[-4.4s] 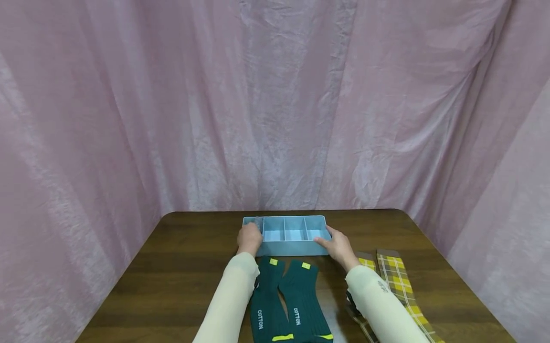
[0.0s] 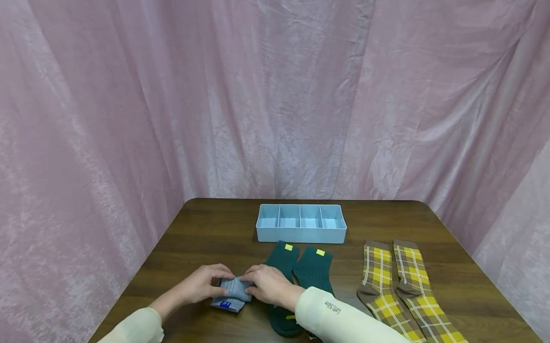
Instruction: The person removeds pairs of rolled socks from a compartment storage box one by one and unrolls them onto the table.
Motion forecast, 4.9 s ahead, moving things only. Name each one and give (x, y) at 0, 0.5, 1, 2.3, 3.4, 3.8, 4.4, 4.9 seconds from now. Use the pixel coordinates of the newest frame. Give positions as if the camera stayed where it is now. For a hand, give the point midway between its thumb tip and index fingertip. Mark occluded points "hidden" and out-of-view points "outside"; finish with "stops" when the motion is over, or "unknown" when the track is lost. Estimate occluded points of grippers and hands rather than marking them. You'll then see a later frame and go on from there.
gray sock with blue trim: (231, 293) (227, 294) (232, 289) (232, 289) (232, 285) (233, 283) stops
left hand: (231, 283) (230, 286) (231, 285) (228, 280) (228, 268) (231, 269) (232, 263) (233, 265)
right hand: (240, 285) (235, 296) (231, 314) (230, 325) (228, 305) stops

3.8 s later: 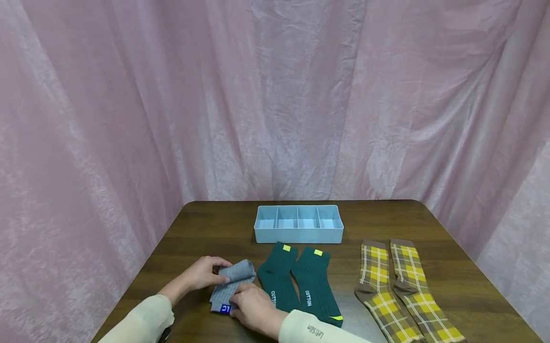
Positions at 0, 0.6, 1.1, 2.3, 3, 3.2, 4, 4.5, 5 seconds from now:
gray sock with blue trim: (232, 284) (233, 281) (233, 281) (234, 274) (234, 274) stops
left hand: (230, 271) (230, 265) (232, 267) (232, 251) (233, 251) (234, 255) (233, 241) (235, 245) (223, 251)

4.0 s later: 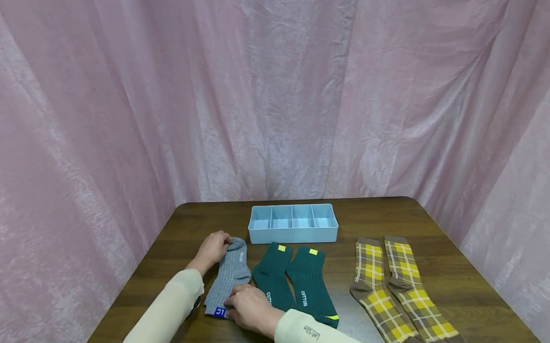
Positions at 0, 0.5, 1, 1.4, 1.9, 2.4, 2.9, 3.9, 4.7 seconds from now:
gray sock with blue trim: (230, 272) (230, 272) (226, 273) (219, 274) (217, 271) (215, 270) (216, 269) (216, 271) (223, 273)
left hand: (227, 243) (229, 247) (218, 253) (200, 261) (192, 270) (188, 269) (187, 276) (193, 286) (206, 296)
right hand: (223, 308) (223, 309) (222, 310) (228, 300) (237, 288) (235, 283) (233, 286) (232, 279) (235, 276)

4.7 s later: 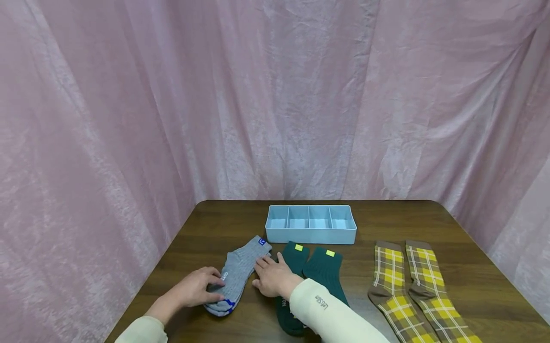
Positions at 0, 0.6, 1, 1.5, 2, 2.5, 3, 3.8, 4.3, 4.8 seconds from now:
gray sock with blue trim: (240, 270) (243, 276) (242, 277) (246, 278) (245, 277) (245, 277) (235, 273) (225, 272) (226, 272) (217, 273)
left hand: (223, 291) (232, 299) (236, 275) (239, 274) (229, 267) (228, 265) (217, 261) (211, 261) (226, 265) (220, 275)

